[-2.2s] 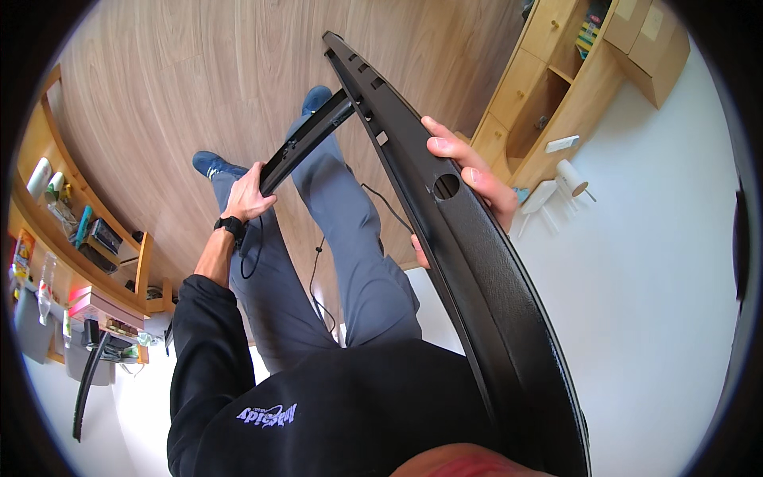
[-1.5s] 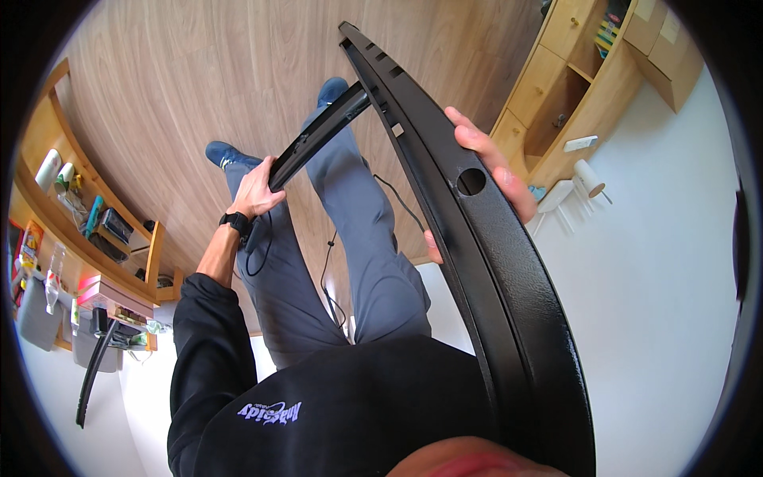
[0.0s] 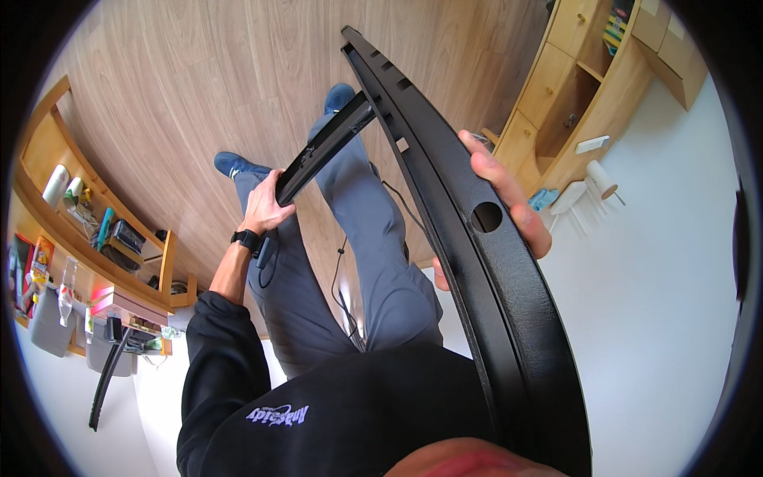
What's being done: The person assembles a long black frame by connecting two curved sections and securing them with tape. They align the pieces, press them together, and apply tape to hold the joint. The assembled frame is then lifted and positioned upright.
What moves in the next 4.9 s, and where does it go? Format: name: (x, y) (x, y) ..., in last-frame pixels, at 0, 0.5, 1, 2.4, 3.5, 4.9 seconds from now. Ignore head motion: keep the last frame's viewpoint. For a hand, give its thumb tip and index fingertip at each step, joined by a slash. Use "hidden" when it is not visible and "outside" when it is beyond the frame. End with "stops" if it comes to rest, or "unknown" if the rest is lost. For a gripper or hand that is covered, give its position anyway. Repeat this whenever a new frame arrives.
black metal crossbeam with end brackets: (288, 184) (286, 183) (290, 183) (274, 207) (272, 204) (328, 136)
black metal upright post with slots: (495, 268) (557, 234) (598, 222) (546, 206) (461, 247) (518, 241)
left hand: (290, 204)/(282, 173) (290, 200)/(281, 168) (292, 202)/(282, 169) (275, 226)/(267, 191) (271, 224)/(266, 187) (348, 154)/(325, 111)
right hand: (423, 259)/(524, 207) (440, 259)/(482, 174) (435, 234)/(514, 142) (512, 153)/(443, 114) (428, 206)/(466, 160) (409, 211)/(448, 103)

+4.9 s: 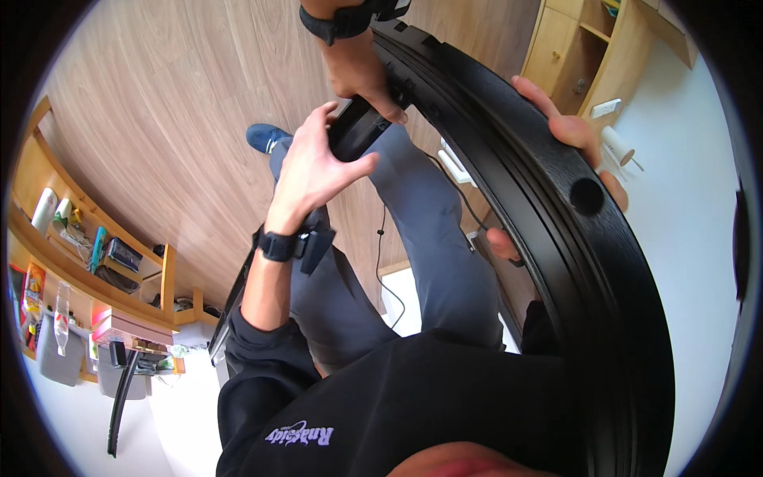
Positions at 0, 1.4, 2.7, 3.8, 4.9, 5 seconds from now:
black metal crossbeam with end brackets: (342, 141) (361, 119) (291, 209) (301, 199) (294, 185) (293, 185)
black metal upright post with slots: (570, 238) (542, 248) (582, 214) (505, 120) stops
left hand: (370, 159)/(333, 112) (381, 136)/(353, 105) (389, 134)/(358, 97) (606, 305)/(609, 220) (613, 232)/(586, 212) (612, 231)/(584, 213)
right hand: (490, 230)/(554, 104) (641, 421)/(658, 426) (341, 69)/(365, 78) (388, 69)/(328, 75) (360, 65)/(366, 87) (360, 65)/(366, 86)

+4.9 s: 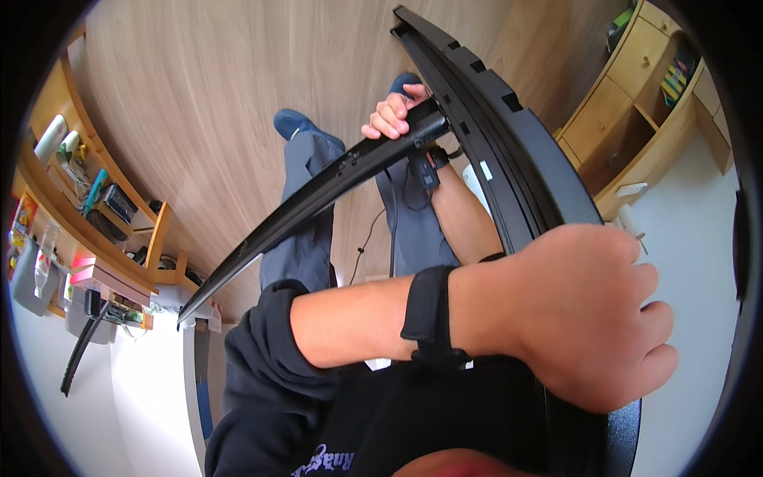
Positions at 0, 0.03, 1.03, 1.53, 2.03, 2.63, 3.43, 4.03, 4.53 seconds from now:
black metal crossbeam with end brackets: (308, 200) (307, 200) (309, 209) (306, 221) (307, 230) (304, 225) (305, 215) (301, 221) (215, 469)
black metal upright post with slots: (542, 197) (542, 195) (527, 207) (560, 242) (556, 269) (553, 266) (554, 249) (547, 245) (561, 200)
left hand: (611, 353)/(596, 338) (611, 353)/(595, 340) (597, 360)/(579, 348) (587, 363)/(571, 345) (600, 380)/(592, 360) (611, 383)/(605, 369) (600, 380)/(593, 367) (609, 387)/(594, 372) (619, 366)/(612, 340)
right hand: (406, 89)/(408, 117) (406, 89)/(408, 117) (401, 88)/(418, 130) (407, 89)/(422, 131) (409, 87)/(414, 123) (406, 76)/(393, 84) (407, 74)/(372, 76) (410, 73)/(363, 76) (411, 87)/(373, 91)

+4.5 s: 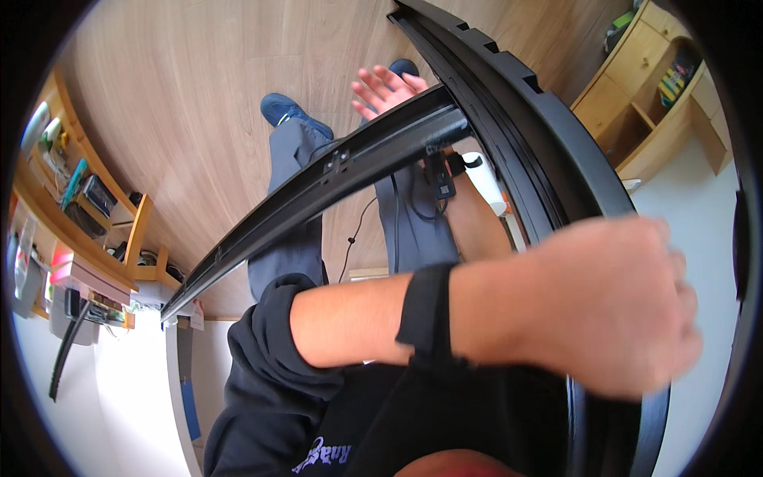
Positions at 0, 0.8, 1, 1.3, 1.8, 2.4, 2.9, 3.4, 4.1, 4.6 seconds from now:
black metal crossbeam with end brackets: (292, 200) (292, 200) (292, 200) (292, 200) (292, 200) (292, 200) (292, 200) (227, 127) (220, 276) (219, 327)
left hand: (650, 350)/(643, 325) (274, 450)/(264, 447) (246, 454)/(237, 450) (281, 431)/(265, 426) (299, 427)/(281, 421) (303, 418)/(286, 410) (260, 206)/(233, 188) (263, 96)/(231, 72) (256, 260)/(223, 233) (219, 304)/(209, 312)
right hand: (415, 70)/(375, 71) (475, 248)/(452, 211) (462, 191)/(449, 153) (465, 196)/(455, 159) (444, 191)/(429, 164) (439, 184)/(423, 163) (444, 173)/(429, 152) (452, 175)/(436, 149) (292, 265)/(199, 267) (327, 359)/(252, 325)

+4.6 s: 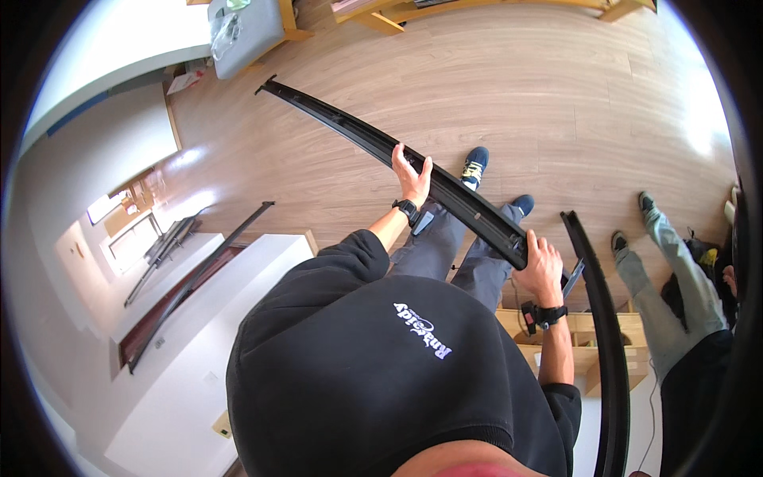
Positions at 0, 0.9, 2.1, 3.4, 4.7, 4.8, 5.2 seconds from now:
black metal crossbeam with end brackets: (412, 160) (401, 247) (381, 317) (595, 387) (568, 240) (588, 259) (581, 257)
left hand: (437, 162)/(406, 142) (381, 178)/(394, 171) (413, 164)/(431, 167) (502, 256)/(548, 231) (513, 215)/(526, 202) stops
right hand: (522, 270)/(532, 230) (505, 274)/(511, 236) (508, 311)/(525, 275) (538, 292)/(546, 272) (555, 267)/(567, 270) (557, 259)/(560, 254) (561, 247)/(559, 244)

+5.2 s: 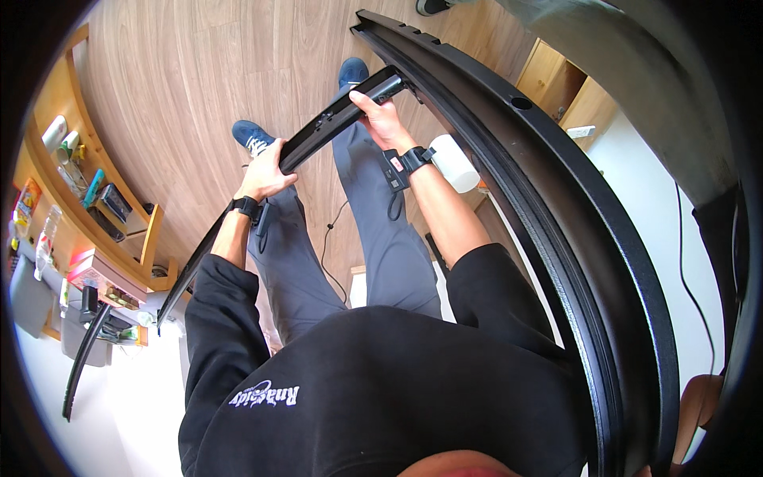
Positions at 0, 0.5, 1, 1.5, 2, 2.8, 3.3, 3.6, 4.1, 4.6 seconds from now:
black metal upright post with slots: (572, 215) (572, 215) (572, 215) (572, 215) (572, 215) (572, 215) (572, 215) (572, 215) (572, 215) (576, 151)
right hand: (352, 95)/(353, 90) (343, 92)/(345, 90) (346, 97)/(350, 91) (361, 94)/(361, 91) (361, 100)/(364, 95) (348, 96)/(353, 92) (353, 98)/(356, 91) (359, 98)/(360, 90) (407, 110)/(408, 84) (422, 135)/(432, 75)

